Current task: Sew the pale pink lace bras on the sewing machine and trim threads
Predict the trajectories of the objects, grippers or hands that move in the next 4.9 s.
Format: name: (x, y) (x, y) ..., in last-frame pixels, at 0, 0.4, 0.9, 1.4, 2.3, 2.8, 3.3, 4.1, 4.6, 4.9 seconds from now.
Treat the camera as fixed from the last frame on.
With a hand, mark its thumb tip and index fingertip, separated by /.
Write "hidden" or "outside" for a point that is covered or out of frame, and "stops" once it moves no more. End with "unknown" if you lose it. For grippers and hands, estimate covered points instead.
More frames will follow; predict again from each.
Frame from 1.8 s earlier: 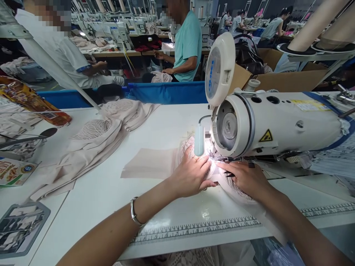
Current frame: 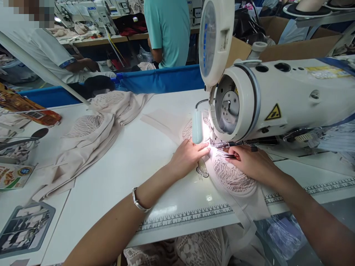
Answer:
left hand: (193, 151)/(206, 153) (195, 150)/(207, 152) (203, 150)/(210, 151) (204, 151)/(208, 151) (210, 158)/(206, 162) (204, 151)/(206, 153) (205, 150)/(206, 152) (211, 160)/(211, 158) (201, 148)/(207, 150) unknown
right hand: (226, 157)/(230, 156) (227, 149)/(224, 148) (223, 151)/(224, 152) (234, 156)/(216, 150) (234, 157)/(217, 150) (235, 157)/(217, 150) (234, 157)/(219, 152) (235, 158)/(216, 151) (233, 157)/(216, 152) (232, 157)/(215, 151)

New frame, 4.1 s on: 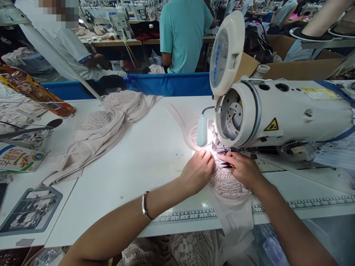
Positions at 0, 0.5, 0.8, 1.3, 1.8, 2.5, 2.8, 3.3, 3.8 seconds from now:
left hand: (212, 164)/(211, 162) (204, 151)/(209, 154) unknown

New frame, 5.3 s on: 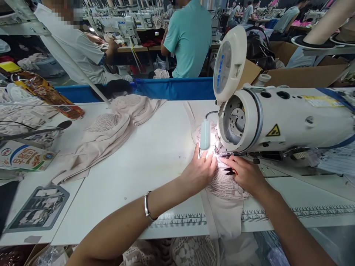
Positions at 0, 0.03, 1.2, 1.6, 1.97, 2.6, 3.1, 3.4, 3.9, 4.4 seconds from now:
pale pink lace bra: (216, 164) (217, 164) (213, 166) (211, 171) (208, 168) (202, 159) (201, 155) (202, 153) (201, 150) (198, 148)
left hand: (210, 165)/(214, 159) (210, 165)/(214, 158) (202, 154)/(211, 154) (219, 172)/(214, 175) (219, 171)/(217, 172) (211, 162)/(212, 166) (211, 161)/(213, 164) (212, 163)/(214, 164) (206, 161)/(211, 167) (213, 168)/(216, 170)
right hand: (237, 167)/(220, 159) (237, 167)/(220, 159) (233, 165)/(220, 160) (237, 169)/(221, 161) (237, 166)/(222, 167) (230, 168)/(217, 164) (237, 167)/(217, 163) (236, 167)/(218, 166) (238, 167)/(219, 166) (233, 166)/(218, 163)

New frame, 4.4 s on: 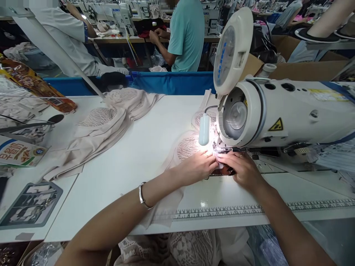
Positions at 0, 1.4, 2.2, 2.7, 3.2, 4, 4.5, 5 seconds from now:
pale pink lace bra: (197, 144) (185, 132) (188, 128) stops
pale pink lace bra: hidden hidden hidden (194, 227) (200, 199) (198, 204) (192, 212) (190, 209)
black thread snips: (231, 171) (233, 170) hidden hidden (225, 204) (206, 196) (197, 219) (207, 214)
left hand: (212, 164)/(214, 166) (200, 146)/(200, 138) outside/(16, 125) (140, 145)/(151, 130) (193, 208)/(199, 206) (203, 209)/(190, 224) (179, 174)/(179, 189) unknown
right hand: (231, 162)/(216, 159) (239, 168)/(220, 162) (241, 185)/(226, 178) (204, 254)/outside (211, 197)/(214, 203) (194, 196)/(207, 207) (186, 218)/(205, 226) (193, 212)/(210, 224)

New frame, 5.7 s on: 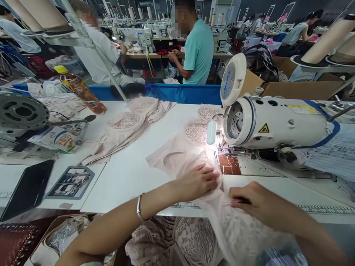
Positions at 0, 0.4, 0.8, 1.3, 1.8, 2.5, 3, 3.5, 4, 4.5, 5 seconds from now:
pale pink lace bra: (217, 191) (225, 185) (227, 185) (226, 193) (222, 202) (223, 202) (231, 196) (229, 192) (230, 191) (228, 191) (227, 192)
black thread snips: (240, 199) (231, 161) (232, 159) (243, 186) (251, 197) (251, 192) (249, 177) (230, 163) (230, 164) (223, 170) (223, 169)
left hand: (211, 184)/(215, 177) (226, 185)/(227, 180) (226, 188)/(233, 181) (223, 181)/(223, 179) (221, 203)/(208, 194) (216, 179)/(211, 181) (219, 202)/(223, 183) (221, 172)/(219, 160) (224, 176)/(221, 164) stops
right hand: (229, 199)/(242, 207) (228, 160)/(225, 161) (225, 157)/(226, 161) (232, 185)/(238, 191) (235, 194)/(244, 203) (235, 188)/(240, 197) (240, 174)/(247, 182) (224, 160)/(229, 165) (226, 160)/(229, 166) (226, 164)/(220, 159) (227, 165)/(220, 157)

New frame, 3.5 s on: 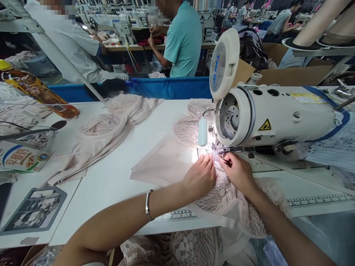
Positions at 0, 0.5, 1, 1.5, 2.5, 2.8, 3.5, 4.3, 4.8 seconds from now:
pale pink lace bra: (227, 194) (228, 194) (225, 194) (225, 195) (227, 196) (226, 196) (223, 191) (219, 188) (219, 183)
black thread snips: (226, 162) (226, 163) (219, 170) (219, 169) (223, 167) (221, 169) (219, 166) (236, 190) (226, 171)
left hand: (217, 173)/(214, 159) (221, 177)/(216, 164) (219, 178)/(217, 163) (218, 177)/(215, 162) (214, 181)/(218, 170) (216, 180)/(217, 169) (217, 176)/(209, 171) (218, 183)/(212, 176) (219, 180)/(211, 178)
right hand: (220, 159)/(225, 164) (221, 159)/(225, 165) (222, 164)/(215, 159) (223, 165)/(215, 156) (225, 166)/(218, 159) (224, 165)/(215, 155) (224, 164)/(214, 156) (231, 180)/(237, 190) (234, 171)/(217, 156)

